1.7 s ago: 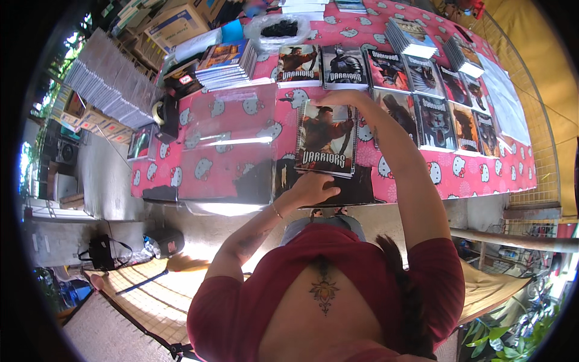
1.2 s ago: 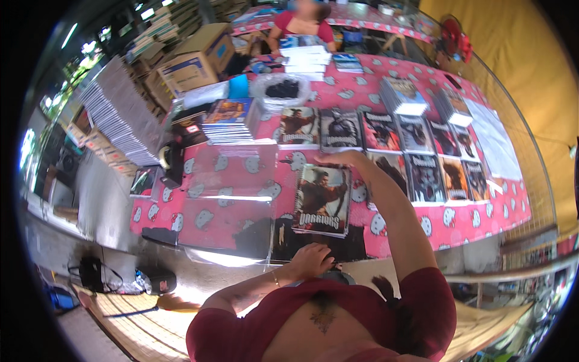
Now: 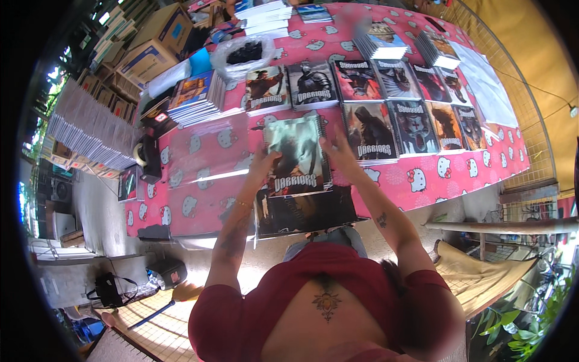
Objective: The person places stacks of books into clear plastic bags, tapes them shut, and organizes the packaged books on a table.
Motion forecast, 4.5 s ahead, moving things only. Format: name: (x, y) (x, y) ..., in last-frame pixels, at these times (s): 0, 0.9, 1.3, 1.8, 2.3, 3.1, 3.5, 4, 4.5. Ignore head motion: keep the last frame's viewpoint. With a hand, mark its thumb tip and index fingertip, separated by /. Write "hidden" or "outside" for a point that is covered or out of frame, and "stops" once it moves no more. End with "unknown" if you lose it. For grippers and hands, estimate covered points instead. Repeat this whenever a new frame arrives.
stack of notebooks with archer cover: (297, 156) (309, 149) hidden hidden hidden hidden hidden hidden hidden
red samurai notebook: (357, 81) (297, 47) (295, 158) (316, 142) (316, 142) hidden hidden hidden hidden
gray hooded warrior notebook: (396, 80) (404, 68) (325, 144) hidden hidden hidden hidden hidden hidden
magenta ninja notebook: (430, 83) (430, 83) (430, 83) (434, 81) (437, 69) (282, 158) (282, 158) (282, 158) hidden
white warrior notebook: (454, 87) (454, 87) (454, 87) (455, 84) (468, 74) hidden hidden hidden hidden
orange warrior notebook: (445, 126) (445, 126) (445, 126) (445, 126) (445, 126) (445, 126) (446, 124) (306, 90) (296, 154)
armored viking notebook: (470, 127) (470, 127) (470, 127) (470, 127) (470, 127) (470, 127) (458, 119) (459, 113) hidden
left hand: (276, 149)/(271, 140) (259, 45)/(244, 32) (305, 116)/(310, 99) (431, 97)/(419, 88) (412, 66)/(412, 55) (415, 150)/(422, 130) (449, 139)/(451, 135) (293, 97)/(283, 66) (306, 190)/(309, 168)
right hand: (324, 139)/(336, 125) (414, 77)/(418, 60) (321, 165)/(325, 137) (452, 92)/(460, 88) (471, 86)/(480, 79) (435, 124)/(444, 117) (459, 132)/(465, 123) (471, 117)/(473, 97) (367, 129)/(375, 114)

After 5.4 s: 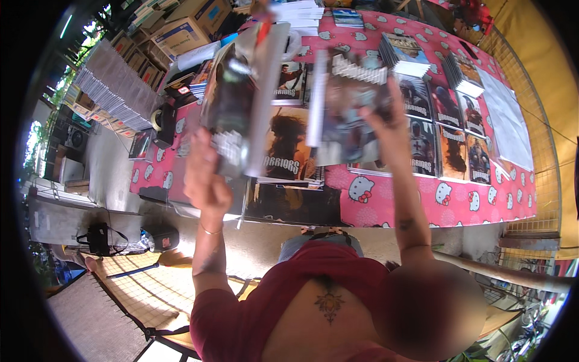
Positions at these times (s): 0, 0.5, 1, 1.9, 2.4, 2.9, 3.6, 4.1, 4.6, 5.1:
brown hooded assassin notebook: (242, 100) (282, 140) (282, 140) hidden hidden hidden hidden hidden hidden hidden
blue crusader notebook: (351, 107) (314, 164) (314, 164) hidden hidden hidden hidden hidden hidden hidden
archer notebook: (289, 81) (289, 81) (254, 51) (306, 134) (306, 134) hidden hidden hidden hidden hidden
silver knight notebook: (327, 84) (327, 84) (294, 124) hidden hidden hidden hidden hidden hidden hidden
red samurai notebook: (371, 89) (371, 89) (371, 89) (371, 89) (350, 72) (287, 138) (272, 135) hidden hidden hidden
gray hooded warrior notebook: (415, 96) (415, 96) (415, 96) (415, 96) (409, 80) hidden hidden hidden hidden hidden
magenta ninja notebook: (446, 106) (446, 106) (446, 106) (446, 106) (446, 106) (446, 106) (416, 102) (296, 73) (301, 124) (288, 131)
white warrior notebook: (471, 114) (471, 114) (471, 114) (471, 114) (471, 114) (471, 114) (476, 115) (443, 96) hidden hidden
left hand: (218, 162)/(219, 144) (260, 102)/(264, 87) (233, 72)/(237, 65) (332, 74)/(323, 66) (342, 65)/(337, 63) (274, 143)/(265, 123) (406, 105)/(394, 92) (277, 73)/(255, 49) (325, 116)/(313, 96) (449, 171)/(465, 161)
right hand: (360, 114)/(383, 83) (330, 109)/(320, 92) (321, 101)/(320, 96) (389, 96)/(397, 95) (411, 81)/(415, 75) (350, 132)/(337, 121) (461, 114)/(466, 110) (416, 113)/(420, 104) (411, 140)/(412, 128) (477, 163)/(491, 156)

